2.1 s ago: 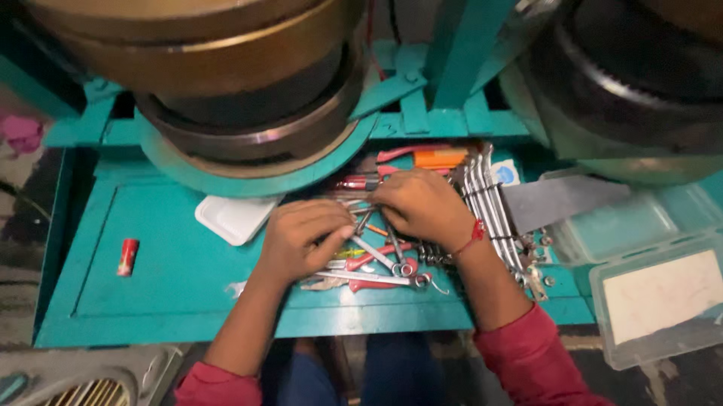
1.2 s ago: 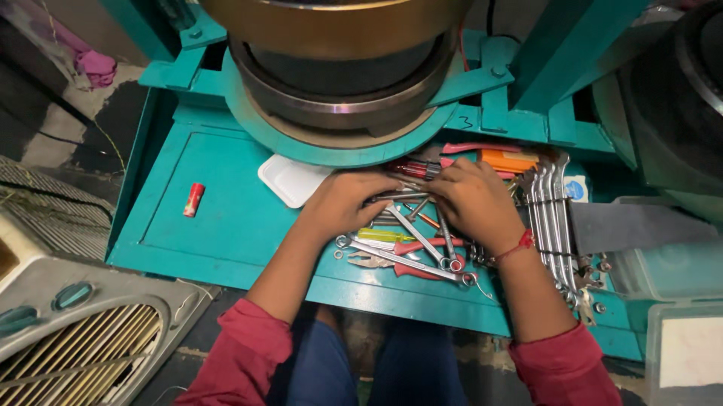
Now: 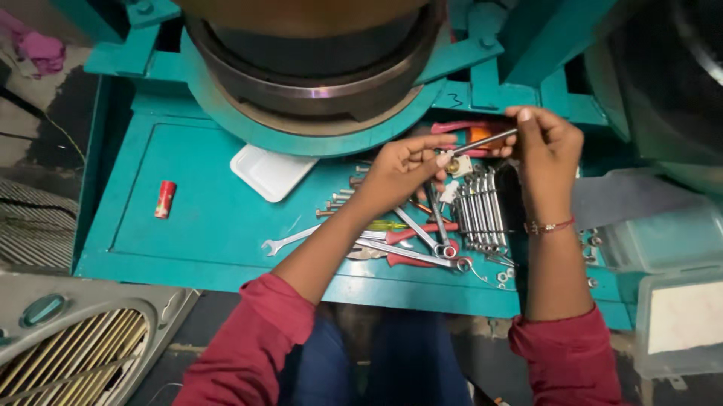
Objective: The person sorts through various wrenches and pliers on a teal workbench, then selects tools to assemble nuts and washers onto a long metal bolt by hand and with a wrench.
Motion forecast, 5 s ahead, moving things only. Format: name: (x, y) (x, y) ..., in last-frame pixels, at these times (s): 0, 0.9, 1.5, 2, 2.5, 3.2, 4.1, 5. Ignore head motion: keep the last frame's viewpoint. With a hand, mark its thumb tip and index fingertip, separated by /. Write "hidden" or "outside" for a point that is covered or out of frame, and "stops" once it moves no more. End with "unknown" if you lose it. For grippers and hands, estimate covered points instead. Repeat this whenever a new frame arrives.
long metal hex bolt: (480, 143) (434, 146) (444, 152) (437, 149) (434, 142) (420, 146) (420, 148) (429, 148)
left hand: (440, 163)/(452, 140) (429, 146)/(436, 146) (422, 142)/(430, 144) (419, 144)/(431, 143) (428, 141)/(441, 121) (423, 142)/(441, 147) (424, 142)/(436, 144) (432, 153)/(443, 150)
right hand: (523, 110)/(504, 114) (437, 146)/(438, 145) (432, 156)/(443, 146) (428, 156)/(444, 149) (439, 151)/(438, 145) (431, 157)/(430, 156) (428, 160)/(423, 177) (439, 198)/(439, 193)

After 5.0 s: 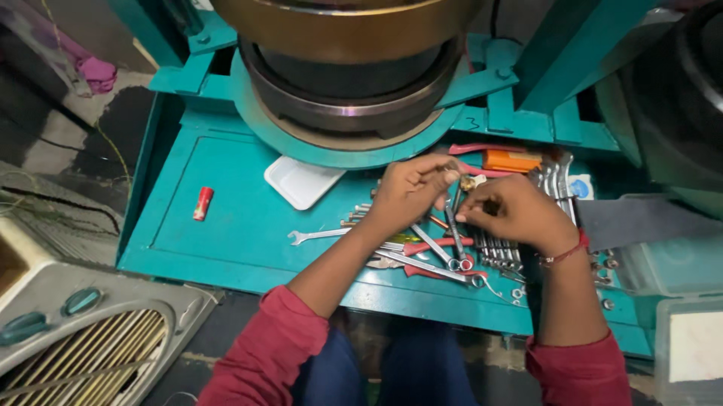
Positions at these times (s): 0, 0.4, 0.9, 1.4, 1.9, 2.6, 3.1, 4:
long metal hex bolt: (451, 171) (445, 170) (423, 155) (431, 167) (364, 127) (327, 120) (319, 126) (453, 186)
silver combination wrench: (432, 245) (415, 240) (474, 176) (479, 176) (417, 185) (410, 212) stops
left hand: (453, 176)/(463, 174) (440, 171)/(462, 167) (415, 165)/(426, 147) (422, 170)/(430, 186) (349, 130)/(377, 139) (318, 127)/(344, 126) (308, 134)/(335, 132) (441, 192)/(443, 184)
right hand: (459, 218)/(458, 214) (421, 252)/(425, 243) (501, 179)/(494, 183) (502, 177)/(493, 180) (451, 186)/(455, 180) (430, 217)/(414, 206) (493, 175)/(481, 162) (448, 236)/(463, 221)

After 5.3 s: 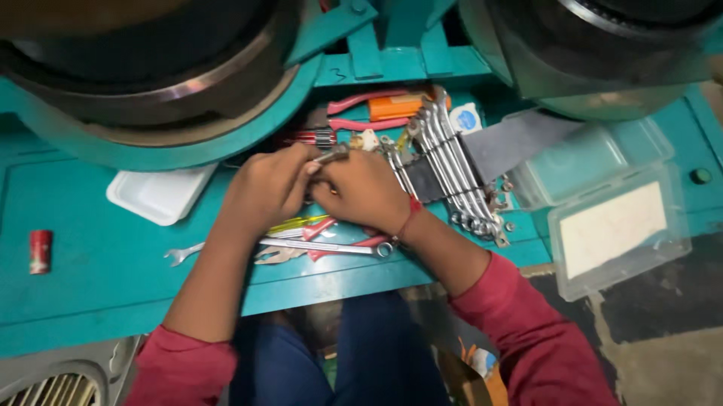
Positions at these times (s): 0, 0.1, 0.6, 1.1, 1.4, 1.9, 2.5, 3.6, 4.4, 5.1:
long metal hex bolt: (325, 158) (324, 159) (307, 146) (230, 212) (177, 208) (161, 200) (120, 220) (135, 222) stops
long silver ring wrench: (320, 246) (320, 246) (320, 246) (320, 246) (306, 243) (294, 227) (284, 246) (269, 261) stops
wrench set in black holder: (452, 166) (452, 166) (452, 166) (452, 166) (452, 166) (452, 166) (452, 166) (436, 178) (465, 165) (437, 200)
left hand: (313, 165)/(312, 160) (314, 165)/(313, 159) (308, 154)/(303, 140) (234, 211)/(227, 199) (176, 213)/(171, 201) (158, 209)/(153, 196) (118, 227)/(112, 215) (135, 230)/(123, 209) (133, 230)/(121, 210) (129, 230)/(120, 209)
right hand: (317, 184)/(323, 184) (316, 183)/(321, 185) (480, 151)/(480, 148) (425, 220)/(426, 219) (352, 235)/(354, 233) (325, 239)/(332, 223) (346, 262)/(347, 252) (411, 228)/(409, 209) (482, 198)/(484, 181) (428, 347)/(436, 321)

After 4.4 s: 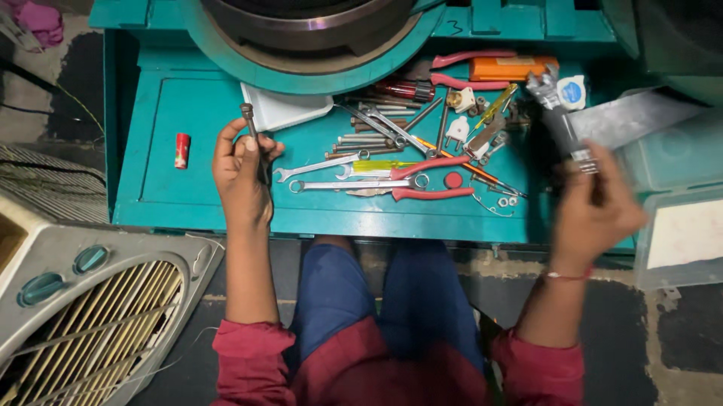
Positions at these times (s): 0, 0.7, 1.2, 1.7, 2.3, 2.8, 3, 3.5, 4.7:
long metal hex bolt: (253, 132) (254, 134) (253, 129) (252, 136) (252, 136) (248, 128) (256, 131) (408, 131) (418, 126)
wrench set in black holder: (569, 126) (533, 154) (533, 154) (538, 150) (533, 139) (516, 143) (505, 138) (481, 134) (467, 123)
left hand: (252, 137)/(245, 120) (250, 137)/(244, 119) (251, 136)/(244, 120) (249, 136)/(242, 121) (249, 136)/(242, 121) (247, 132)/(239, 117) (256, 135)/(247, 119) (400, 145)/(411, 121) (412, 147)/(419, 119)
right hand: (580, 165)/(587, 147) (496, 281)/(512, 256) (496, 324)/(511, 296) (553, 167)/(601, 140) (540, 157)/(603, 133) (534, 172)/(564, 151) (514, 176)/(522, 157) (483, 173)/(492, 154) (469, 171)/(473, 157)

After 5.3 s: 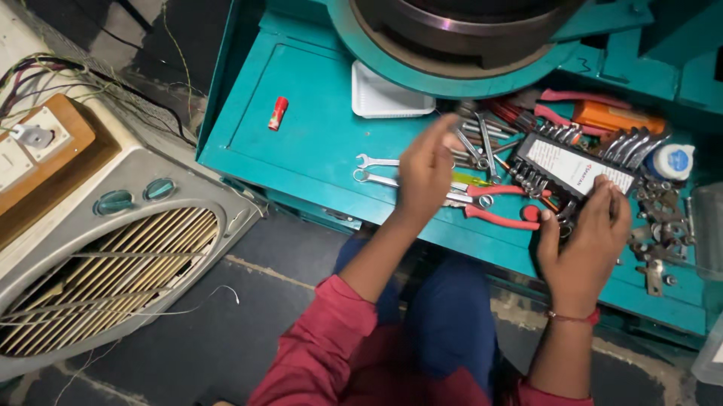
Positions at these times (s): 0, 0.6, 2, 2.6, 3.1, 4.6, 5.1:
long metal hex bolt: (458, 118) (377, 115) (389, 120) (393, 121) (386, 117) (391, 121) (395, 119)
wrench set in black holder: (576, 169) (621, 190) (625, 191) (617, 197) (611, 191) (601, 189) (601, 189)
short silver open-ended wrench: (458, 186) (458, 186) (458, 186) (458, 186) (458, 186) (458, 186) (507, 158)
left hand: (445, 144)/(450, 118) (373, 109)/(377, 92) (388, 118)/(396, 103) (392, 120)/(399, 105) (384, 115)/(390, 99) (386, 118)/(398, 106) (390, 119)/(401, 106)
right hand: (550, 215)/(600, 184) (612, 233)/(677, 222) (649, 257)/(695, 257) (692, 288)/(695, 280) (604, 238)/(622, 226) (465, 184)/(471, 184) (456, 185)/(461, 174)

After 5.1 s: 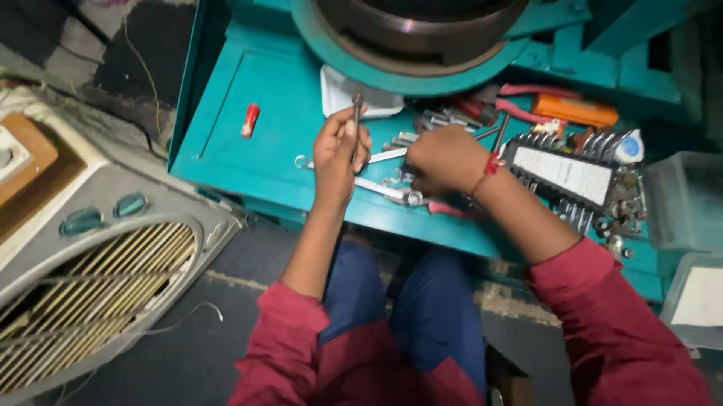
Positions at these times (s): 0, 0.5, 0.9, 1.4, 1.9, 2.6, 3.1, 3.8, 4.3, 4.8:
long metal hex bolt: (357, 124) (372, 124) (536, 62) (513, 89) (509, 72) (510, 76) (509, 75) (517, 81) stops
short silver open-ended wrench: (462, 154) (516, 114) (576, 70) (554, 101) (542, 98) (545, 100) (546, 97) (530, 87) stops
left hand: (352, 124)/(362, 111) (367, 123)/(376, 110) (524, 75)/(548, 46) (498, 91)/(512, 85) (496, 76)/(519, 74) (497, 80)/(516, 76) (496, 80)/(515, 77) (511, 95)/(511, 79) (507, 92)/(516, 76) (507, 87)/(519, 77)
right hand: (423, 184)/(427, 173) (422, 165)/(428, 152) (577, 69)/(562, 52) (590, 84)/(540, 76) (570, 84)/(538, 84) (573, 83)/(548, 77) (570, 83)/(546, 74) (539, 88)/(532, 71) (541, 91)/(527, 84) (543, 93)/(528, 83)

